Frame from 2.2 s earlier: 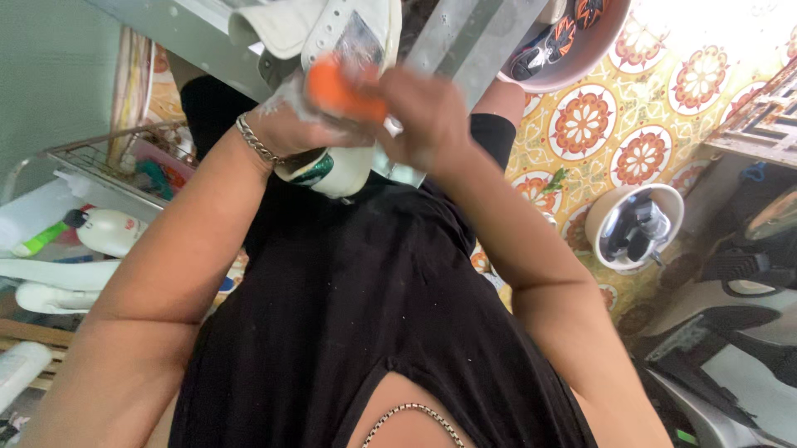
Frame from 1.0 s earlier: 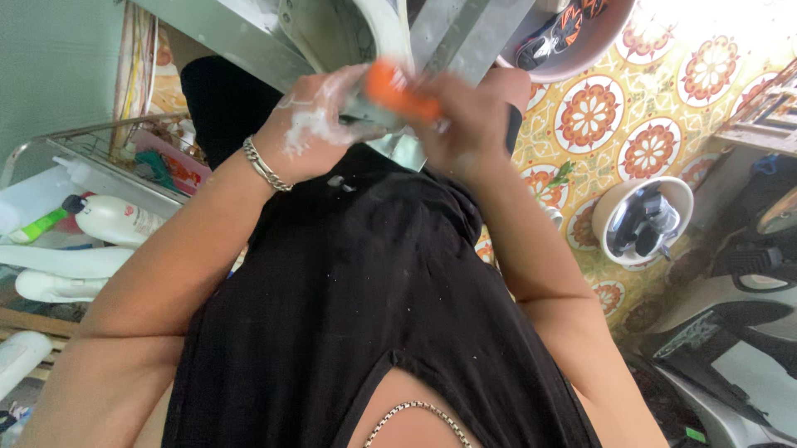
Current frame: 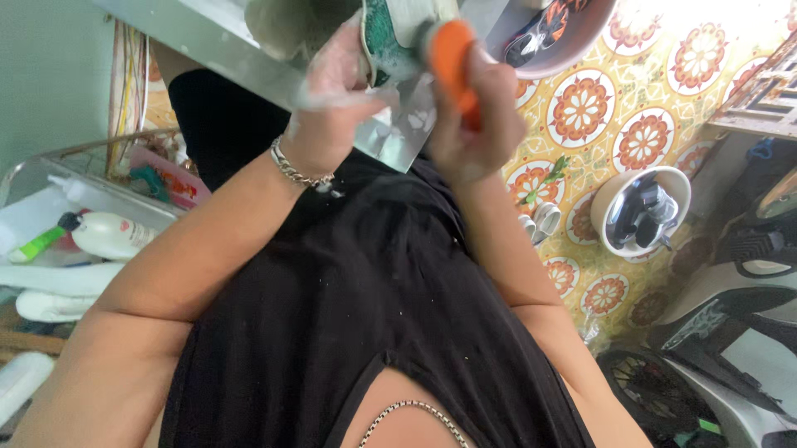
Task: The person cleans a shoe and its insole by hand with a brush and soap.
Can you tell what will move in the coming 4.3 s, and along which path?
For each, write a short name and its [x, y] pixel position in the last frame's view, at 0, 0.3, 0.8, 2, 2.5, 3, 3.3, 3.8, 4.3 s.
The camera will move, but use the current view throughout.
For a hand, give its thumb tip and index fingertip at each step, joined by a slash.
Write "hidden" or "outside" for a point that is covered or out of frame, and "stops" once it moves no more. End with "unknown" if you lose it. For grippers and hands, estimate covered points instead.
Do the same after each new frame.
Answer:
white sneaker with green heel: [396, 35] [363, 15] [326, 26] [345, 52] [406, 72] outside outside outside outside
orange scrub brush: [452, 68] [436, 51] [409, 43] hidden hidden outside hidden hidden hidden
left hand: [383, 88]/[390, 7] [322, 12]/outside [266, 40]/[312, 9] [404, 180]/[396, 156] [290, 76]/[304, 26] outside outside outside outside
right hand: [434, 87]/[451, 68] [424, 77]/[443, 59] [398, 59]/[420, 36] [458, 58]/[407, 49] [424, 72]/[384, 55] outside outside outside outside

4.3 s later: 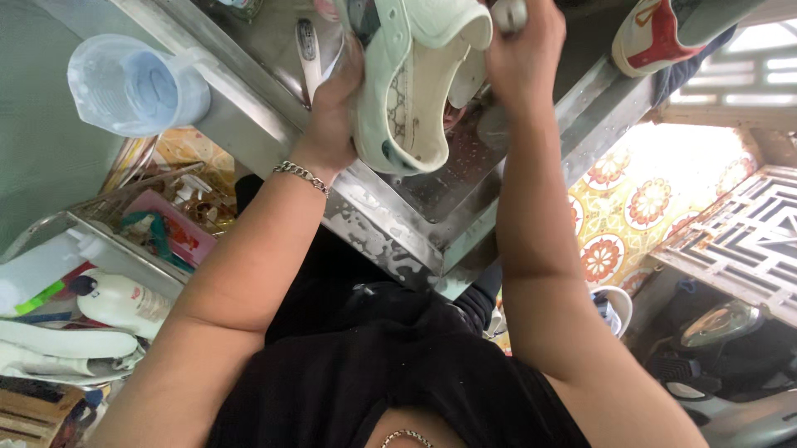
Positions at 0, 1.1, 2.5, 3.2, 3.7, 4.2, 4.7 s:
white sneaker with green heel: [411, 68] [452, 229] [481, 259] [496, 263] [494, 265] [483, 236] [487, 243]
white handled scrub brush: [508, 15] [512, 176] [455, 203] [451, 225] [444, 224] [445, 221] [449, 212]
left hand: [348, 49]/[425, 41] [403, 93]/[422, 49] [437, 129]/[441, 115] [446, 144]/[444, 129] [445, 152]/[446, 131] [441, 142]/[441, 133] [443, 141]/[462, 138]
right hand: [482, 31]/[504, 32] [511, 225]/[515, 193] [473, 224]/[459, 200] [471, 247]/[464, 223] [465, 254]/[458, 227] [466, 242]/[456, 219] [488, 243]/[469, 214]

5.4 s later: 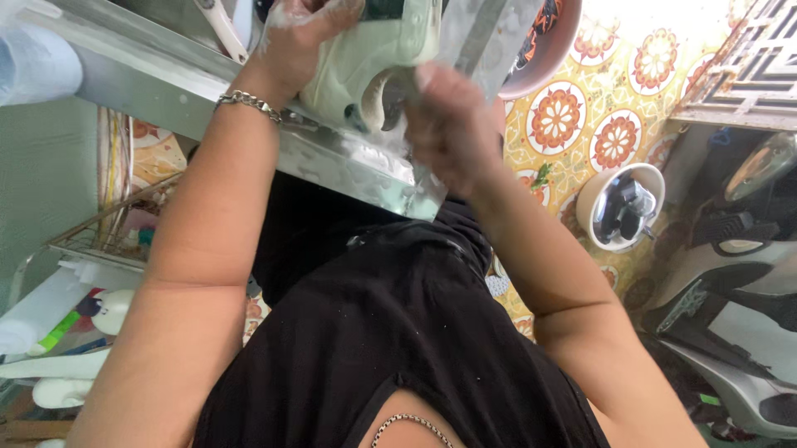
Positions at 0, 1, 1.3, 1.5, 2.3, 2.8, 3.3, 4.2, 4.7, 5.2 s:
white sneaker with green heel: [374, 60] outside outside outside outside outside hidden hidden hidden hidden
white handled scrub brush: [421, 80] outside outside outside outside outside [372, 27] [405, 66] [420, 84] [415, 101]
white insole: hidden hidden hidden hidden outside [201, 63] [283, 135] [400, 121] [396, 132] [398, 133]
left hand: [354, 2]/[361, 12] outside outside outside outside [232, 154]/[229, 105] [271, 197]/[269, 142] [399, 183]/[389, 123] stops
right hand: [419, 78]/[418, 88] [465, 34]/[464, 4] outside outside outside [335, 88]/[330, 82] [399, 73]/[386, 17] [449, 68]/[445, 55] [453, 105]/[443, 84] [465, 99]/[449, 79]

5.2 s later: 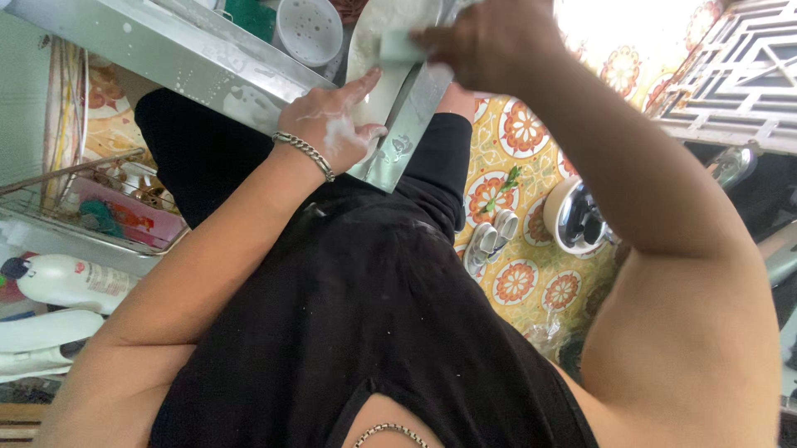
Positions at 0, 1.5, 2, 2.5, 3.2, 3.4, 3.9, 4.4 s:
white handled scrub brush: [403, 49] [425, 49] [402, 78] [402, 71] [402, 60] [409, 17] [454, 15] [411, 21]
white insole: [382, 72] [394, 72] [397, 58] [403, 70] [406, 48] [399, 64] [398, 66] [394, 76]
left hand: [385, 129]/[380, 61] [388, 132]/[372, 44] [391, 130]/[367, 32] [392, 130]/[363, 27] [390, 133]/[359, 30] [386, 139]/[356, 43] [390, 130]/[346, 49] [388, 127]/[367, 87]
right hand: [456, 49]/[440, 27] [459, 65]/[438, 40] [463, 63]/[439, 38] unknown

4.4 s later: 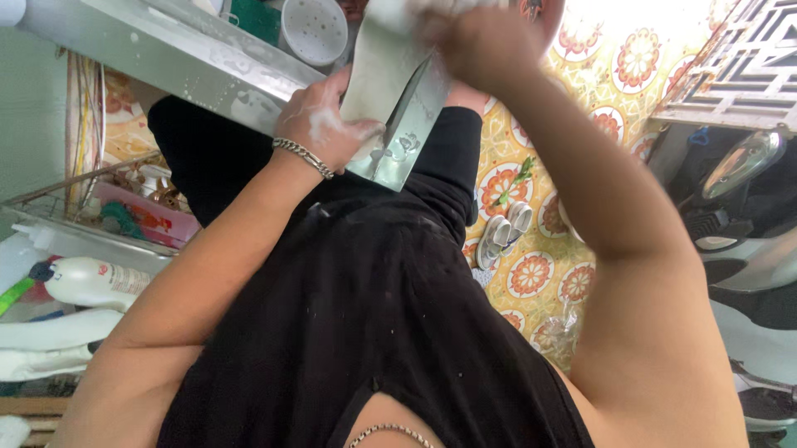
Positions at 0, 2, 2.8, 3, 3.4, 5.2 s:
white handled scrub brush: [398, 15] outside [404, 13] [368, 64] [428, 31] hidden
white insole: [384, 72] [388, 55] [376, 69] [385, 52] [351, 40] [381, 30]
left hand: [380, 125]/[357, 85] [375, 124]/[351, 54] [379, 121]/[344, 80] [375, 124]/[334, 82] [341, 73]/[323, 48] [350, 98]/[382, 28]
right hand: [424, 43]/[434, 28] [430, 3]/outside [416, 56]/[405, 25] [402, 82]/[387, 52] [425, 71]/[439, 47] [436, 12]/outside

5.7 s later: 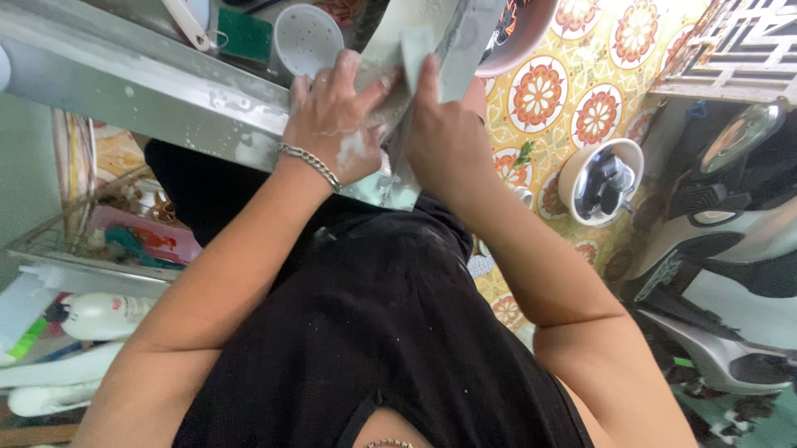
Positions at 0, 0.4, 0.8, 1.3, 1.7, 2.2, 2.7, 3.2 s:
white handled scrub brush: [417, 56] [424, 37] [423, 28] [415, 16] [408, 5] [364, 42] [434, 11] [382, 75]
white insole: [401, 50] [396, 49] [390, 55] [390, 53] [381, 49] [402, 31] [391, 58] [397, 49]
left hand: [374, 134]/[401, 73] [377, 134]/[400, 72] [375, 134]/[399, 81] [377, 128]/[394, 98] [374, 123]/[399, 90] [376, 127]/[387, 99] [374, 128]/[397, 93] [378, 121]/[365, 20]
right hand: [426, 101]/[440, 44] [421, 82]/[444, 23] [420, 91]/[444, 42] [410, 85]/[427, 18] [404, 81]/[418, 35] [393, 85]/[397, 26] [429, 73]/[436, 14] [400, 134]/[413, 68]

